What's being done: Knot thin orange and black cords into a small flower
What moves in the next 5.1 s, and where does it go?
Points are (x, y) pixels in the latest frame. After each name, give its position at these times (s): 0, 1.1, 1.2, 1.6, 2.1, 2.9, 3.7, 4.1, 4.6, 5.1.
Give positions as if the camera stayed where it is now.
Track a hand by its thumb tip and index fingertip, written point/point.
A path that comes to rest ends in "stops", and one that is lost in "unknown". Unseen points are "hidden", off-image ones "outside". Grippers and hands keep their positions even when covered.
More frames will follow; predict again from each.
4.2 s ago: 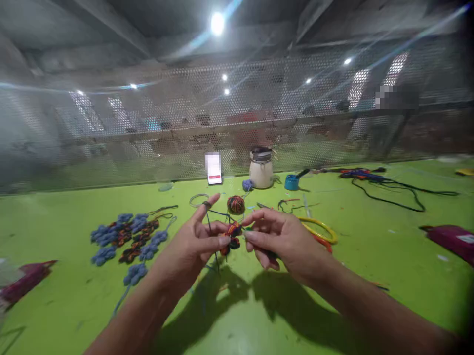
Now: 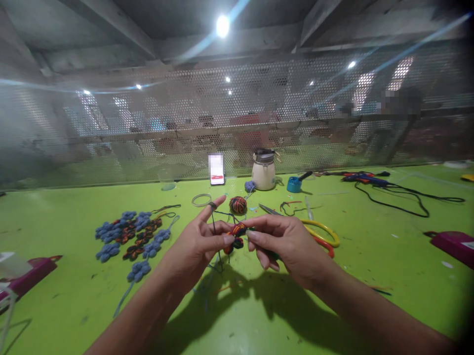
left hand: (239, 238)/(224, 199) (239, 238)/(224, 199) (239, 238)/(224, 200) (239, 239)/(225, 199) (238, 239)/(225, 199) (238, 237)/(225, 201) (237, 237)/(233, 205) stops

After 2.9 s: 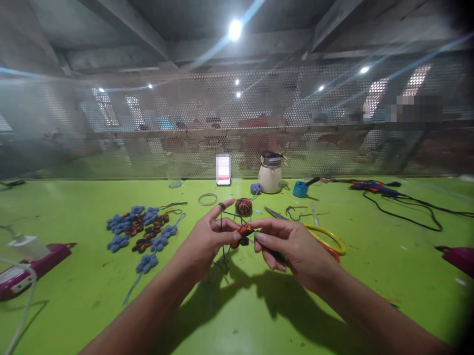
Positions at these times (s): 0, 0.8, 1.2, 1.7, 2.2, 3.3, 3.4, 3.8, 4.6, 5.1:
green-handled crochet hook: (269, 248) (268, 246) (268, 248) (268, 248) (268, 248) (268, 247) (268, 247) (269, 246) (271, 246) (268, 236)
left hand: (247, 235)/(233, 200) (245, 236)/(241, 205) (245, 236)/(240, 205) (245, 237)/(241, 206) (245, 237)/(241, 205) (248, 235)/(241, 205) (248, 235)/(241, 204) (245, 235)/(227, 188) (241, 232)/(231, 201) (245, 234)/(236, 200)
right hand: (254, 236)/(246, 225) (256, 233)/(246, 225) (254, 233)/(247, 228) (253, 232)/(247, 228) (253, 233)/(247, 229) (253, 229)/(246, 225) (254, 234)/(247, 219) (254, 235)/(246, 218) (256, 233)/(249, 220) (266, 243)/(249, 233)

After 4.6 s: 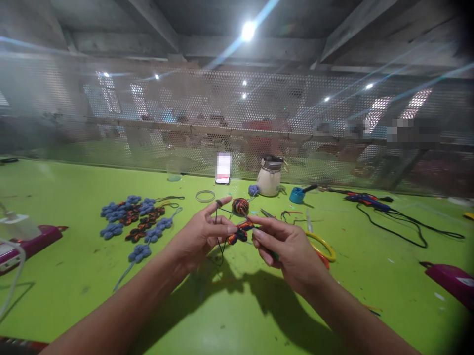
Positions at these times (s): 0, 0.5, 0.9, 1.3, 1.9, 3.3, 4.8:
orange and black cord flower: (240, 233) (239, 239) (241, 239) (242, 239) (240, 236) (244, 251) (234, 236)
green-handled crochet hook: (266, 247) (264, 237) (265, 235) (264, 233) (265, 237) hidden (273, 243)
left hand: (238, 230)/(230, 199) (242, 232)/(235, 198) (244, 234)/(238, 201) (245, 237)/(238, 199) (243, 231)/(234, 198) (250, 246)/(246, 217) (238, 229)/(237, 203)
right hand: (253, 233)/(247, 219) (261, 243)/(246, 232) (261, 240)/(246, 224) (257, 237)/(245, 222) (257, 236)/(246, 222) (276, 256)/(246, 246) (264, 241)/(242, 232)

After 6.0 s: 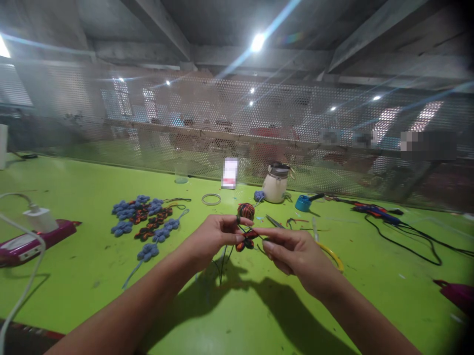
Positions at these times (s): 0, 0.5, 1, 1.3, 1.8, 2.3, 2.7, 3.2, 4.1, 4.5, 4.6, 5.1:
orange and black cord flower: (245, 241) (246, 243) (245, 255) (246, 242) (247, 239) (248, 241) (245, 242) (246, 241) (249, 238) (253, 244) (254, 247) (253, 240)
green-handled crochet hook: (268, 242) (269, 242) (265, 248) (268, 257) (266, 240) (284, 239) (287, 239) (289, 240) (277, 254) (271, 241) (271, 241) (270, 253)
left hand: (249, 240)/(255, 226) (253, 234)/(255, 224) (259, 252)/(265, 231) (257, 235)/(257, 213) (254, 232)/(254, 211) (254, 235)/(254, 217) (253, 237)/(253, 224) (252, 236)/(250, 234) (255, 236)/(234, 189) (258, 241)/(235, 194) (260, 244)/(238, 198) (258, 239)/(244, 201)
right hand: (262, 244)/(249, 231) (261, 245)/(249, 230) (256, 251)/(247, 243) (256, 238)/(252, 232) (260, 238)/(254, 225) (272, 239)/(262, 232) (275, 240)/(265, 236) (277, 241)/(266, 237) (265, 240)/(259, 236) (264, 241)/(255, 229) (264, 243)/(254, 235) (262, 236)/(257, 231)

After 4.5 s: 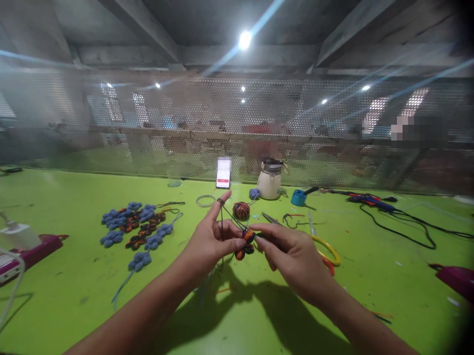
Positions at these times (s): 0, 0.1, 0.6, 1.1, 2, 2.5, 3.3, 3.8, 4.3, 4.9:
green-handled crochet hook: (264, 240) (264, 240) (263, 253) (258, 237) (265, 247) (255, 241) (258, 257) (258, 241) (272, 242) (275, 240)
left hand: (250, 241)/(226, 194) (252, 245)/(229, 198) (250, 239)/(235, 200) (246, 240)/(240, 206) (250, 242)/(246, 213) (247, 238)/(227, 204) (251, 244)/(238, 210) (244, 239)/(239, 209) (243, 238)/(235, 205) (246, 236)/(233, 205)
right hand: (257, 240)/(247, 229) (257, 243)/(246, 235) (253, 235)/(249, 231) (255, 241)/(248, 227) (256, 243)/(241, 233) (250, 244)/(242, 234) (246, 243)/(243, 238) (256, 246)/(248, 231) (263, 242)/(251, 237) (268, 241)/(255, 237)

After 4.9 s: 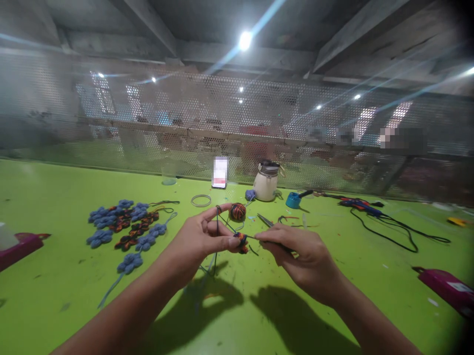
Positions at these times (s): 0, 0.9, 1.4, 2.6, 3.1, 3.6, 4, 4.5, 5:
orange and black cord flower: (240, 243) (238, 248) (240, 245) (239, 253) (238, 250) (244, 252) (238, 254) (238, 254) (246, 259)
green-handled crochet hook: (273, 244) (279, 248) (260, 242) (262, 243) (260, 256) (256, 242) (277, 247) (260, 242) (257, 246)
left hand: (245, 239)/(230, 206) (237, 241)/(242, 216) (243, 240)/(244, 216) (243, 249)/(251, 220) (244, 249)/(248, 204) (248, 243)/(249, 212) (236, 243)/(245, 208) (239, 249)/(252, 228) (252, 255)/(255, 219)
right hand: (267, 244)/(253, 240) (271, 250)/(259, 247) (261, 248)/(255, 241) (265, 250)/(259, 244) (251, 251)/(247, 248) (254, 244)/(249, 240) (267, 248)/(258, 242) (263, 249)/(259, 243) (244, 250)/(239, 241)

